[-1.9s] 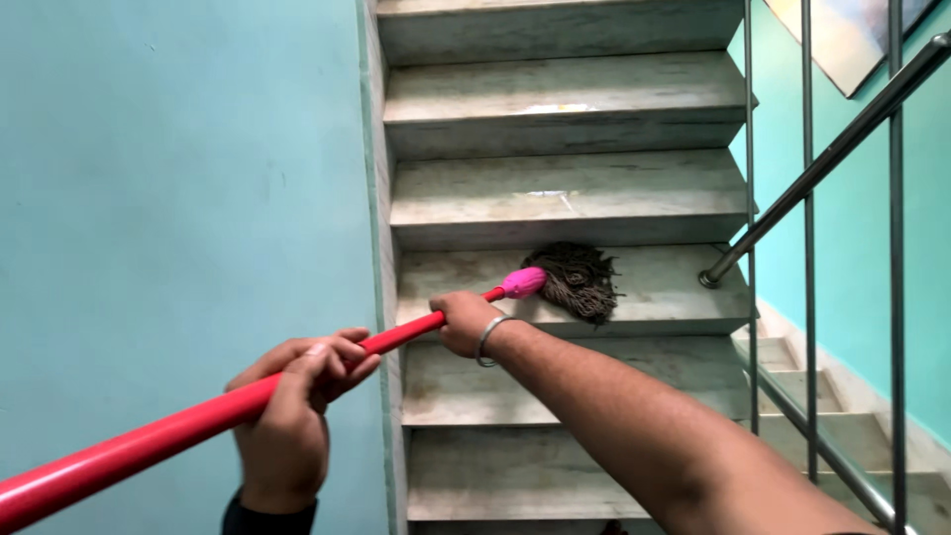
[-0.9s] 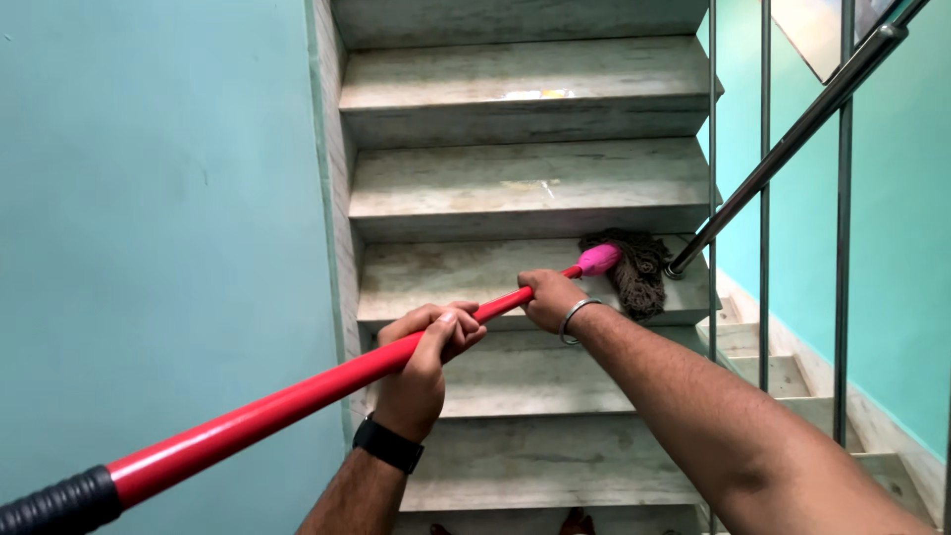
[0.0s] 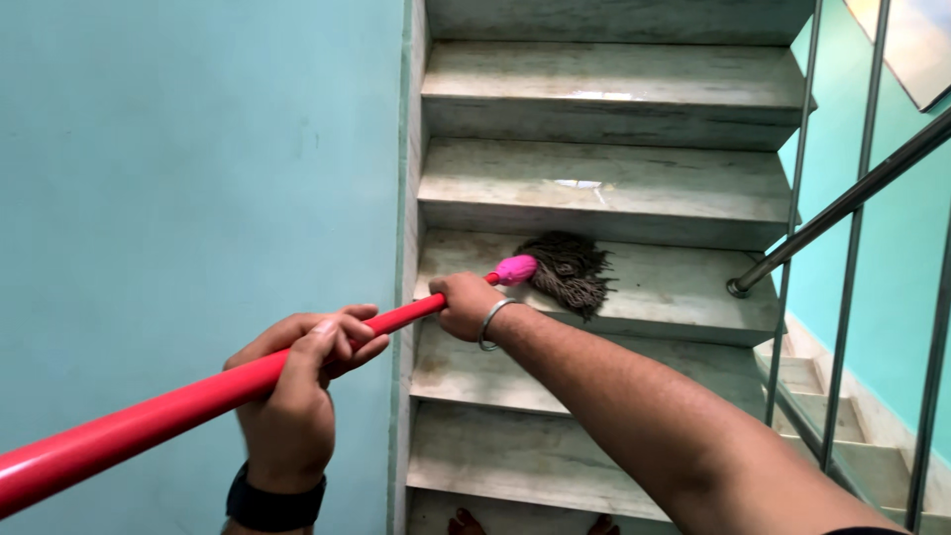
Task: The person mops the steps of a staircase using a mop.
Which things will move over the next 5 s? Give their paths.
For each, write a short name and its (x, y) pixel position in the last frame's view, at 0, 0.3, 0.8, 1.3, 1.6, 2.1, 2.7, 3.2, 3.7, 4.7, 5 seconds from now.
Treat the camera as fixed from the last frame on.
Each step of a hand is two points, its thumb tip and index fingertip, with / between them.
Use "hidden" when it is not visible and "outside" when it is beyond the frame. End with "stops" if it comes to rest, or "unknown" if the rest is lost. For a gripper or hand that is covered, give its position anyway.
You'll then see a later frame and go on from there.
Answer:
red-handled string mop: (409, 314) (406, 320) (491, 301) (581, 289) (621, 288) (512, 319) (363, 310) (429, 292) (564, 277) (446, 287) (378, 288)
left hand: (325, 325)/(354, 348) (316, 338)/(347, 359) (444, 312)/(464, 337) (536, 292)/(560, 312) (583, 290)/(600, 312) (452, 327)/(474, 350) (265, 329)/(295, 357) (353, 292)/(378, 317) (508, 267)/(529, 284) (376, 291)/(400, 314) (295, 305)/(326, 331)
right hand: (449, 308)/(442, 306) (446, 313)/(438, 312) (515, 298)/(510, 296) (598, 288)/(594, 288) (635, 286)/(633, 287) (542, 316)/(537, 314) (408, 302)/(402, 301) (466, 292)/(460, 292) (592, 283)/(585, 282) (482, 285)/(477, 284) (418, 279)/(415, 278)

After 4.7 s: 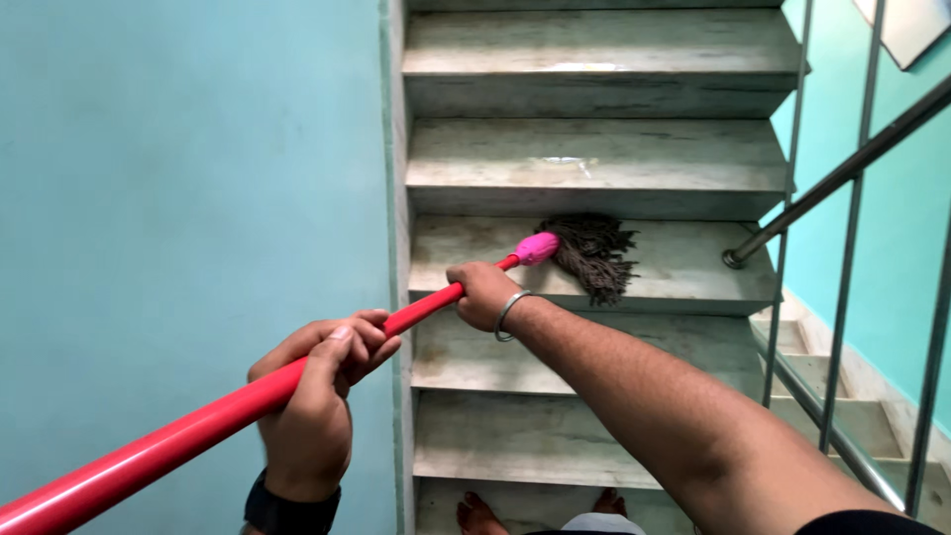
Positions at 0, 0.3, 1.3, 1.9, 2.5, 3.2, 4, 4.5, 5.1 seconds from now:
red-handled string mop: (425, 306) (349, 315) (393, 320) (593, 302) (511, 311) (388, 346) (603, 305) (537, 305) (346, 355)
left hand: (341, 330)/(370, 354) (242, 359)/(281, 385) (311, 363)/(339, 390) (546, 307)/(560, 334) (435, 311)/(451, 341) (287, 374)/(326, 393) (557, 322)/(576, 339) (483, 321)/(509, 341) (270, 433)/(306, 429)
right hand: (467, 295)/(461, 294) (397, 293)/(393, 293) (431, 304)/(426, 304) (612, 297)/(607, 295) (549, 304)/(545, 305) (432, 332)/(426, 331) (622, 300)/(617, 298) (565, 299)/(560, 297) (381, 330)/(380, 326)

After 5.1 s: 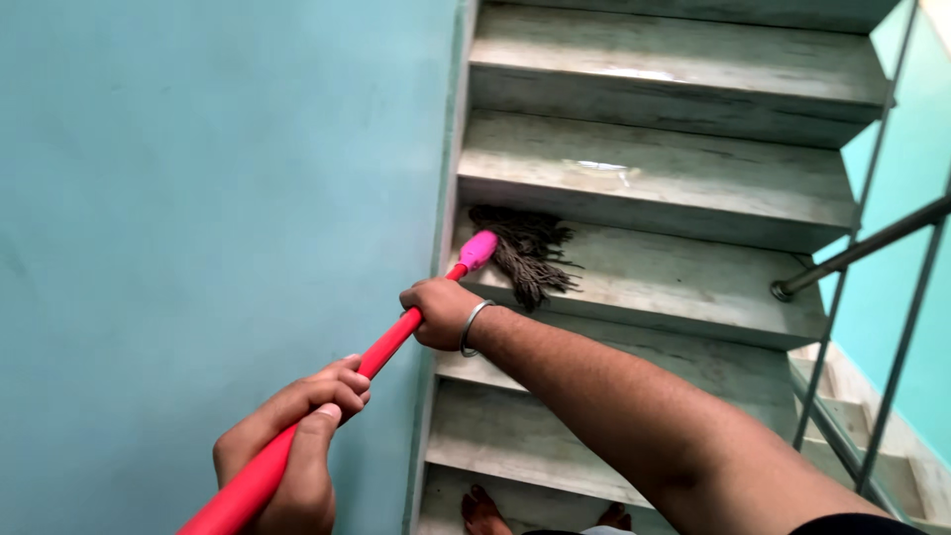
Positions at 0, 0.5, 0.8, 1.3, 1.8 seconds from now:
red-handled string mop: (389, 343) (403, 337) (472, 325) (603, 334) (652, 330)
left hand: (321, 408)/(355, 409) (345, 408)/(372, 414) (424, 384)/(446, 393) (558, 368)/(579, 383) (617, 350)/(635, 365)
right hand: (419, 323)/(419, 320) (413, 326)/(425, 323) (478, 323)/(477, 318) (609, 333)/(606, 329) (669, 330)/(663, 328)

